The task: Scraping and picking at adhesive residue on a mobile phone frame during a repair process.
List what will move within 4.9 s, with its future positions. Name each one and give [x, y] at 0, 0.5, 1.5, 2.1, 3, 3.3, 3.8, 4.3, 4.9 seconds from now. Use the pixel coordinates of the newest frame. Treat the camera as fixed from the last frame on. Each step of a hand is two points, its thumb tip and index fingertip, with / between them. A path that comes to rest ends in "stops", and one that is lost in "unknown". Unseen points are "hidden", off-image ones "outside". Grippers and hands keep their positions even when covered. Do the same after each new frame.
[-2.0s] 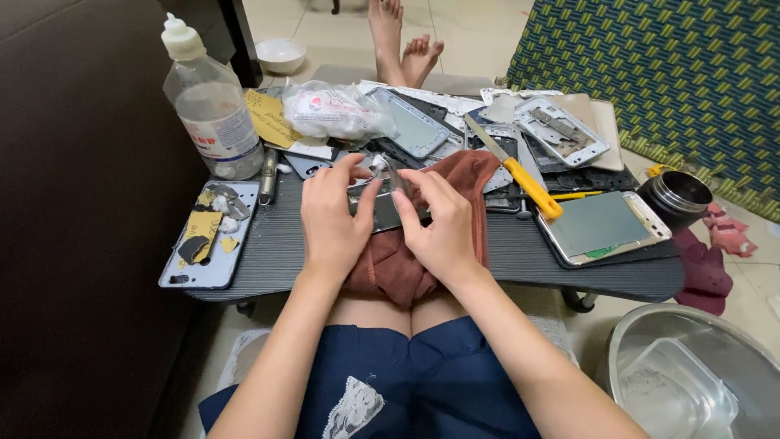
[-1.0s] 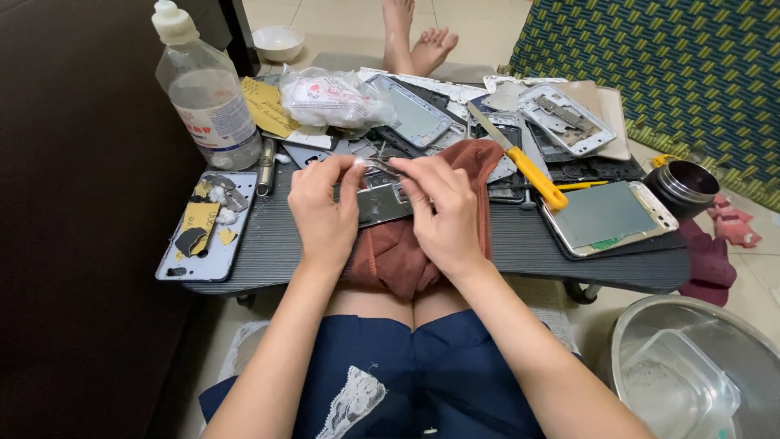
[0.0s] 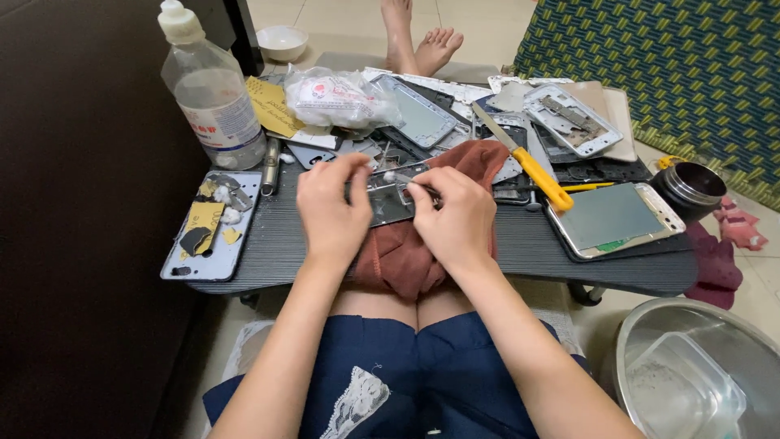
metal tweezers: [416, 187] [408, 192] [447, 192] [432, 195] [447, 196] [441, 201] [435, 206] stops
small white cotton wad: [389, 177] hidden hidden [389, 198] [386, 210] [386, 210] [387, 208] [387, 207] [388, 202]
left hand: [370, 172]/[374, 165] [390, 193]/[402, 177] [403, 185]/[406, 184] [349, 180]/[366, 165] [352, 186]/[367, 174] [352, 186]/[367, 178] stops
right hand: [410, 187]/[411, 186] [401, 186]/[403, 189] [403, 187]/[404, 182] [398, 194]/[396, 192] [406, 189]/[407, 188] [401, 197]/[401, 194] [402, 197]/[399, 194] [402, 197]/[396, 186] [401, 196]/[396, 188]

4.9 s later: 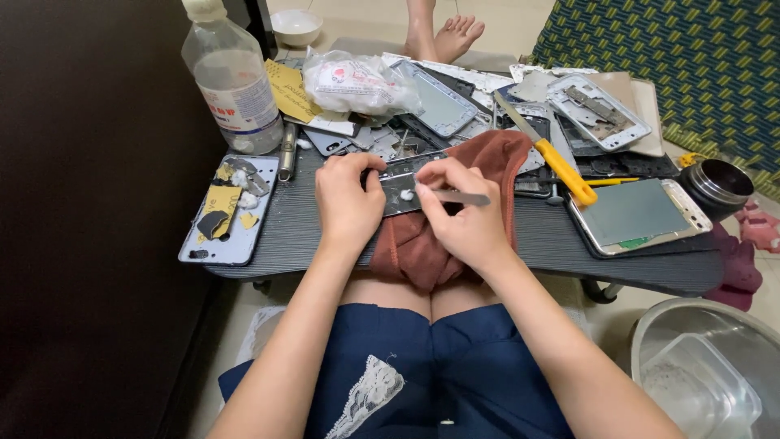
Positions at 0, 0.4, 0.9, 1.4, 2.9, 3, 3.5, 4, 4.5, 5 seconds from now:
metal tweezers: [451, 196] [449, 199] [451, 200] [444, 211] [437, 200] [437, 200] [437, 204] [444, 199] stops
black phone frame: [399, 187] [399, 189] [401, 188] [400, 188] [385, 181] [384, 181] [380, 193] stops
left hand: [370, 178]/[383, 173] [372, 179]/[384, 164] [368, 177]/[374, 159] [369, 175]/[377, 158] [348, 213]/[343, 193] [349, 213]/[346, 192] [352, 229]/[341, 166] [356, 231]/[343, 176] stops

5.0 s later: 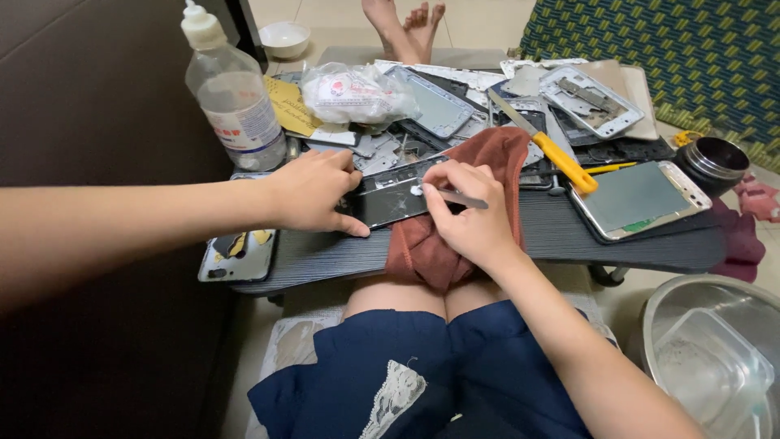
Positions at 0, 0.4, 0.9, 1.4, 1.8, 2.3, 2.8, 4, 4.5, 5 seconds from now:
left hand: [367, 236]/[353, 182] [358, 238]/[344, 185] [346, 241]/[347, 184] [345, 242]/[344, 187] [346, 239]/[347, 184] [345, 241]/[349, 185] [343, 243]/[344, 191] [345, 242]/[348, 187] [341, 241]/[340, 195] [345, 241]/[340, 194]

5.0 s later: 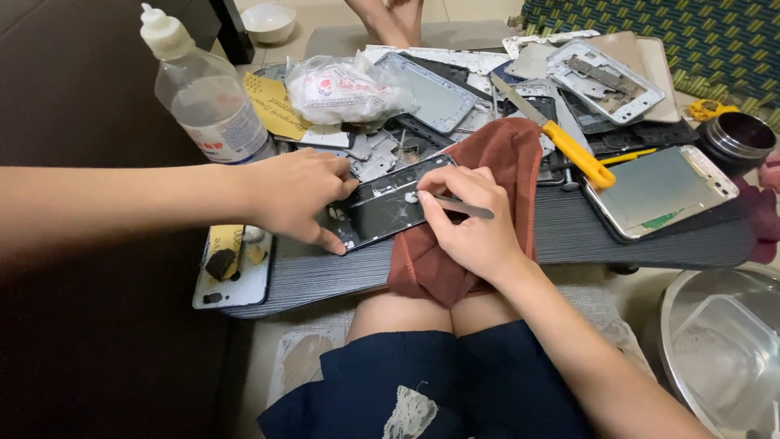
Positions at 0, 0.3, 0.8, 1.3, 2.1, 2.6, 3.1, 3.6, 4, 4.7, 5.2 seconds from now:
small white cotton wad: [411, 196] [404, 205] [417, 190] [403, 208] [412, 192] [410, 195] [410, 196] [409, 198] [409, 197] [401, 209] [403, 220]
left hand: [345, 252]/[336, 198] [346, 254]/[340, 195] [352, 253]/[336, 200] [350, 258]/[334, 201] [339, 251]/[341, 197] [342, 248]/[335, 203] [340, 248]/[336, 202] [328, 247]/[337, 199] [332, 249]/[339, 200] [371, 277]/[333, 216] [372, 274]/[352, 199]
right hand: [424, 191]/[418, 190] [417, 200]/[410, 200] [428, 188]/[420, 182] [418, 201]/[410, 195] [427, 187]/[419, 183] [425, 190]/[418, 186] [424, 191]/[417, 187] [424, 192]/[417, 187] [423, 192]/[415, 188] [416, 205]/[408, 202] [418, 209]/[410, 204]

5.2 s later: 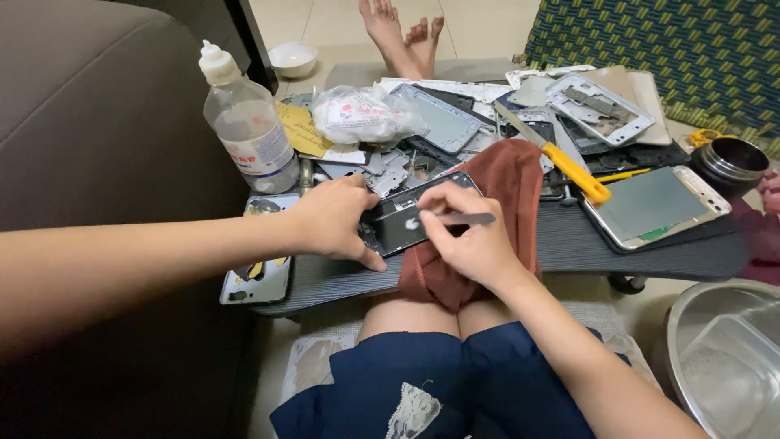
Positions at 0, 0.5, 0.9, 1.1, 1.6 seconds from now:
left hand: [384, 274]/[366, 209] [382, 277]/[365, 216] [380, 277]/[364, 218] [380, 275]/[364, 217] [373, 279]/[352, 223]

